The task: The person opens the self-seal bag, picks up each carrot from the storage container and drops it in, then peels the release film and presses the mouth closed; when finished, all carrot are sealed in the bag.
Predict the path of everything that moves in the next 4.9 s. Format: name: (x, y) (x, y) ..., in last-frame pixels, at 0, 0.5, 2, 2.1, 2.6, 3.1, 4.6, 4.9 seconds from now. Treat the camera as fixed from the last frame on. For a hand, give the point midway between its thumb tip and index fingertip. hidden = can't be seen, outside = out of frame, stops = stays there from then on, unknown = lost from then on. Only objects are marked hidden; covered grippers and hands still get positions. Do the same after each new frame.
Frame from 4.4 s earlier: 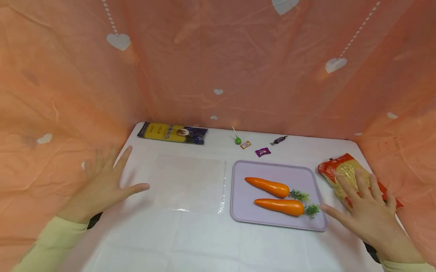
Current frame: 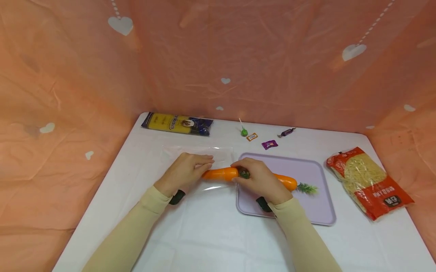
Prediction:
orange carrot with green top: (219, 175) (209, 175) (205, 178) stops
orange carrot with green top: (281, 180) (281, 180) (277, 181) (277, 180) (277, 179) (262, 171) (214, 161) (212, 160)
right hand: (229, 174) (217, 173) (286, 178) (286, 179) (282, 182) (268, 174) (217, 162) (215, 161)

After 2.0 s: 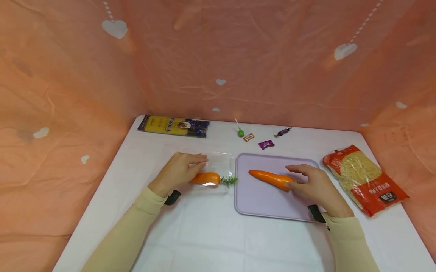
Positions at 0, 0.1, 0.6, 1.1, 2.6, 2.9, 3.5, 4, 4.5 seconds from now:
orange carrot with green top: (274, 180) (274, 180) (274, 178) (259, 170) (211, 162) (210, 161) (206, 163) stops
right hand: (283, 177) (283, 178) (279, 182) (265, 174) (214, 163) (212, 162) (206, 165) (217, 178) (200, 204)

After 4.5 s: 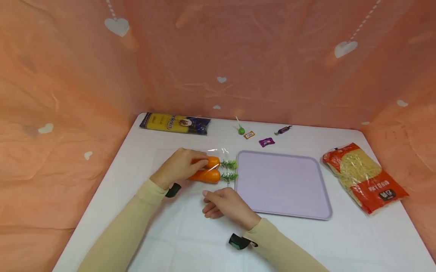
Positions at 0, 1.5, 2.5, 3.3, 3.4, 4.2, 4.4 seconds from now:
orange carrot with green top: (204, 176) (213, 165) (215, 155) (217, 160) (215, 159) (214, 163) (212, 164)
orange carrot with green top: (208, 162) (197, 161) (194, 157) (195, 162) (192, 161) (185, 166) (183, 167)
clear self-seal plastic bag: (195, 169) (205, 170) (204, 152) (203, 147) (202, 147) stops
left hand: (206, 160) (186, 135) (175, 133) (170, 129) (170, 127) (181, 125) (185, 127)
right hand: (200, 200) (228, 150) (229, 138) (234, 136) (234, 137) (240, 131) (230, 126)

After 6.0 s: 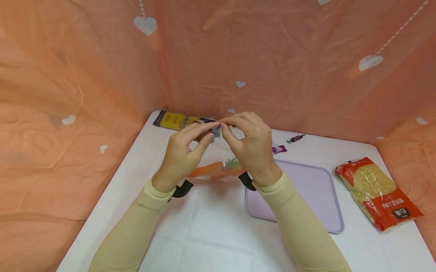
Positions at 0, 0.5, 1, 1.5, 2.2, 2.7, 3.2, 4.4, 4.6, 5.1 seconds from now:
thin release film strip: hidden (215, 120) (224, 120) (239, 124) (262, 130) (277, 137) (283, 142) (293, 149) (295, 160) (297, 172)
left hand: (213, 131) (214, 134) (210, 132) (210, 132) (206, 128) (205, 127) (204, 127) (210, 132) stops
right hand: (219, 122) (225, 121) (237, 114) (256, 118) (288, 132) (308, 141) (315, 145) (325, 152) (322, 157) (315, 175)

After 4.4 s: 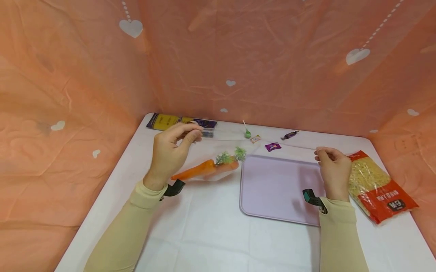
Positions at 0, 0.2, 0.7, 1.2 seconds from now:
thin release film strip: (285, 146) (288, 157) (290, 169) (290, 169)
right hand: (317, 148) (315, 153) (309, 171) unknown

